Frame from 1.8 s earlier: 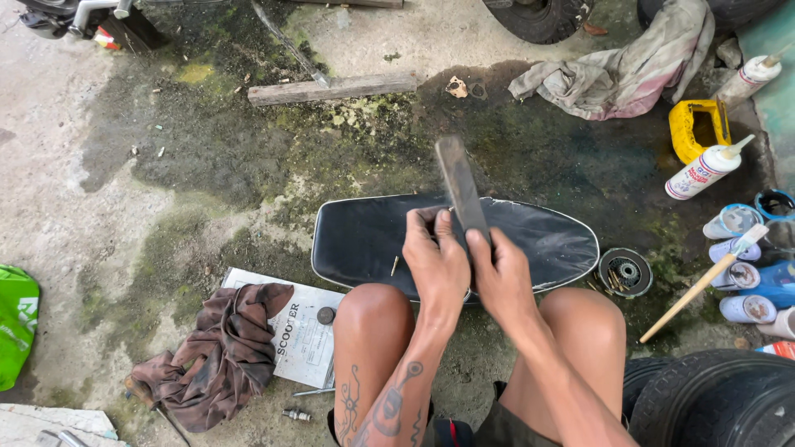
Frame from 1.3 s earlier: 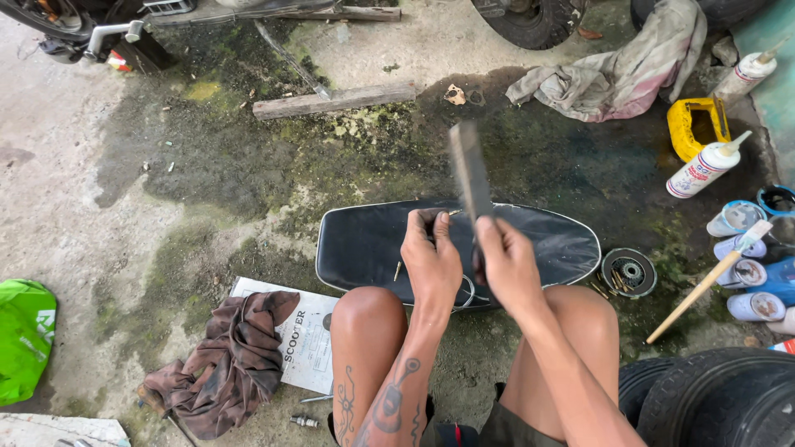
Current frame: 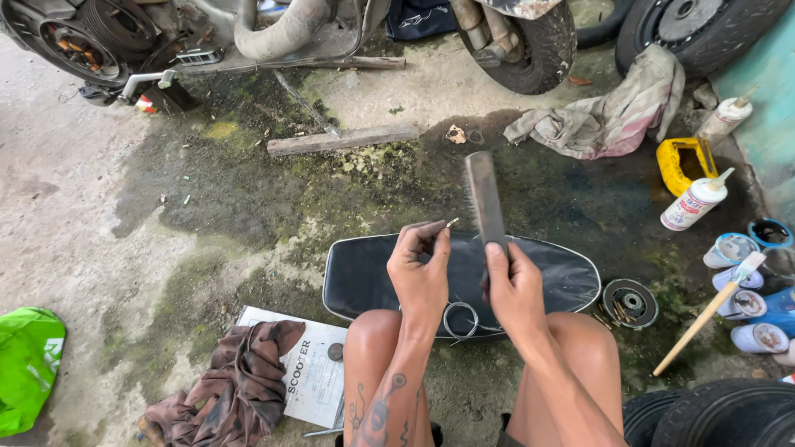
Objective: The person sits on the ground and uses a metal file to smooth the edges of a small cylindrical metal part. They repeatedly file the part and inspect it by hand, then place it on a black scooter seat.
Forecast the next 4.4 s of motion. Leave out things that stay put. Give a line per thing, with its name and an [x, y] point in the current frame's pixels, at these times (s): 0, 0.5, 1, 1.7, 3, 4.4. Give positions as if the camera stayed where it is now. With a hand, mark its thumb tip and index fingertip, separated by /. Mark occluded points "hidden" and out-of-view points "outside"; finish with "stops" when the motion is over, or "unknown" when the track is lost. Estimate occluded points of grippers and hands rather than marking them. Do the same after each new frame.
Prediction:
wooden-handled wire brush: [491, 223] [492, 227] [524, 227] [523, 225] [479, 230] [514, 234]
small brass pin: [451, 222] [456, 231] [478, 247] [479, 255] [455, 240] [478, 269]
left hand: [445, 231]/[445, 224] [450, 239]/[448, 230] [470, 251]/[456, 230] [468, 256]/[479, 268] [442, 245]/[453, 270] [470, 259]/[471, 288]
right hand: [489, 249]/[481, 277] [488, 255]/[479, 280] [489, 252]/[491, 249] [489, 254]/[492, 252] [472, 268]/[474, 283] [487, 264]/[487, 258]

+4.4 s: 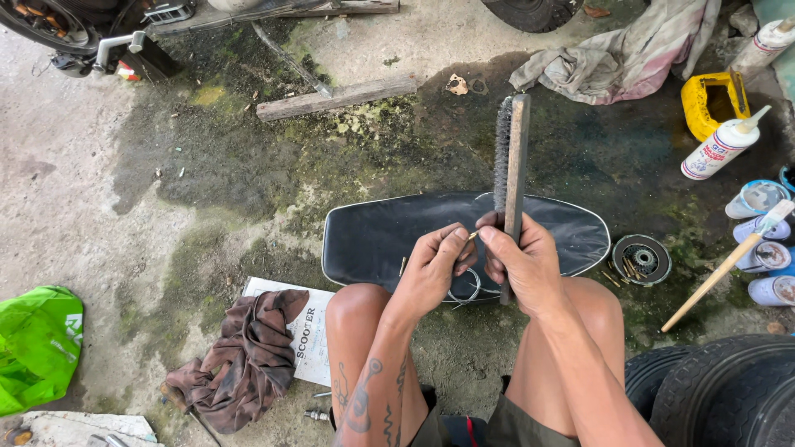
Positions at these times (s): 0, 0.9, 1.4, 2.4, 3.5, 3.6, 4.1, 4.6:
wooden-handled wire brush: [513, 195] [467, 200] [506, 193] [476, 194] [470, 197] [480, 195] [464, 202] [461, 198]
small brass pin: [472, 236] [442, 209] [464, 220] [465, 220] [454, 212] [456, 212] [441, 201] [455, 209]
left hand: [463, 226]/[464, 258] [431, 211]/[442, 238] [450, 218]/[452, 250] [453, 220]/[458, 246] [446, 214]/[458, 231] [444, 213]/[455, 228] [433, 207]/[444, 214] [434, 207]/[447, 207]
right hand: [483, 230]/[483, 223] [468, 225]/[469, 249] [482, 230]/[477, 223] [486, 221]/[470, 238] [475, 221]/[469, 248] [486, 222]/[474, 250] [475, 225]/[470, 256] [478, 223]/[468, 252]

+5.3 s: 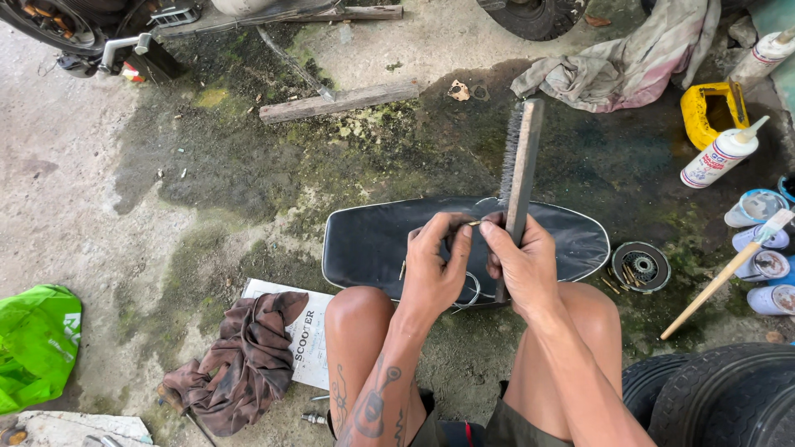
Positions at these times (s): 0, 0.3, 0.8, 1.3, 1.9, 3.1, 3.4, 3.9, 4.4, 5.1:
wooden-handled wire brush: [519, 196] [519, 194] [462, 212] [466, 199] [468, 197] [491, 197] [505, 192] [495, 195] [455, 210] [520, 197]
small brass pin: [473, 223] [475, 226] [430, 201] [439, 204] [449, 209] [446, 209] [463, 223] [453, 211] [429, 205] [462, 215]
left hand: [464, 224]/[474, 225] [461, 226]/[473, 240] [423, 210]/[431, 215] [441, 213]/[449, 217] [436, 212]/[445, 214] [430, 214]/[438, 215] [461, 226]/[463, 222] [444, 220]/[448, 215] [423, 209]/[427, 207] [452, 218]/[458, 210]
right hand: [484, 225]/[486, 221] [484, 227]/[486, 222] [466, 236]/[465, 257] [467, 228]/[468, 253] [468, 225]/[472, 251] [472, 234]/[468, 241] [477, 221]/[477, 222] [495, 217]/[478, 234] [468, 234]/[458, 258] [487, 221]/[484, 213]

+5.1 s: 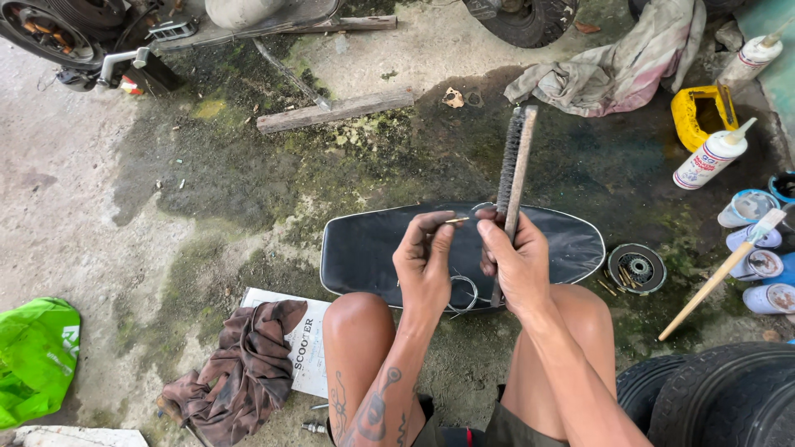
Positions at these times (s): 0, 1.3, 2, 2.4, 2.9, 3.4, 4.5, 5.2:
wooden-handled wire brush: [513, 201] [460, 219] [466, 213] [464, 208] [468, 205] [470, 208] [465, 207] [465, 216]
small brass pin: [456, 220] [431, 215] [438, 211] [449, 221] [446, 220] [446, 218] [457, 226] [447, 216]
left hand: [447, 222]/[452, 215] [422, 221]/[436, 225] [436, 220]/[441, 220] [442, 224]/[448, 225] [439, 222]/[447, 226] [436, 221]/[445, 225] [453, 231]/[455, 236] [444, 225]/[448, 226]
right hand: [481, 226]/[478, 217] [463, 242]/[465, 250] [463, 234]/[464, 248] [468, 227]/[471, 236] [469, 227]/[471, 237] [463, 232]/[465, 239] [482, 221]/[469, 240] [476, 225]/[470, 251]

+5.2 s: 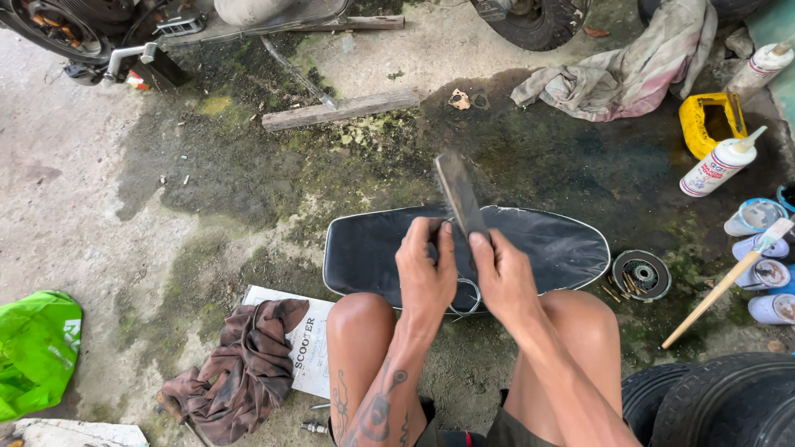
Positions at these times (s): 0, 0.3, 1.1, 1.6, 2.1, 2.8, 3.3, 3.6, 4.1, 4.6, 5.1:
wooden-handled wire brush: [470, 220] [465, 220] [478, 213] [503, 216] [495, 213] [480, 213] [505, 219] [497, 222] [506, 219] [468, 225] [469, 220]
small brass pin: [451, 220] [441, 213] [448, 221] [466, 237] [465, 233] [454, 226] [467, 237] [466, 235] [470, 236] [449, 229] [450, 230]
left hand: [448, 228]/[452, 230] [440, 222]/[443, 224] [441, 232]/[445, 236] [466, 241]/[469, 235] [452, 235]/[464, 248] [442, 227]/[454, 233] [464, 238]/[474, 237] [463, 237]/[472, 233] [468, 240]/[474, 235] [443, 231]/[451, 236] [441, 230]/[450, 232]
right hand: [480, 229]/[474, 256] [474, 234]/[470, 261] [485, 226]/[475, 253] [480, 234]/[478, 239] [481, 238]/[476, 242] [490, 226]/[474, 254] [480, 232]/[483, 240] [474, 233]/[477, 244] [482, 232]/[484, 239] [478, 233]/[467, 254] [476, 230]/[473, 257]

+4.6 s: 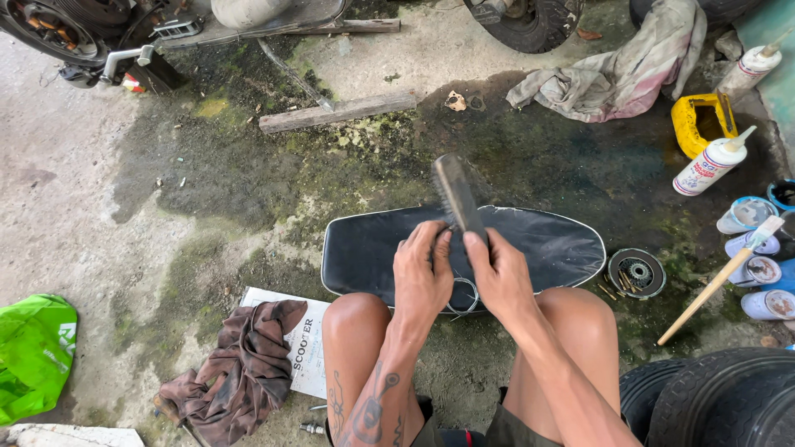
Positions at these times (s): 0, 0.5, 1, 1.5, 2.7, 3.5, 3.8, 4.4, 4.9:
wooden-handled wire brush: [470, 223] [470, 219] [511, 215] [513, 217] [478, 218] [508, 220] [503, 219] [501, 220] [478, 216]
small brass pin: [451, 227] [451, 228] [468, 232] [476, 234] [460, 230] [470, 232] [467, 233] [468, 234] [456, 231]
left hand: [445, 229]/[452, 234] [443, 229]/[452, 231] [464, 236]/[476, 228] [472, 238]/[479, 233] [454, 235]/[456, 242] [463, 237]/[467, 233] [462, 236]/[468, 232] [457, 237]/[467, 256] [447, 232]/[454, 251]
right hand: [479, 231]/[469, 253] [477, 228]/[474, 255] [484, 230]/[484, 232] [486, 232]/[485, 232] [476, 230]/[477, 245] [486, 225]/[489, 239] [480, 229]/[483, 240] [479, 233]/[477, 237] [489, 226]/[478, 256]

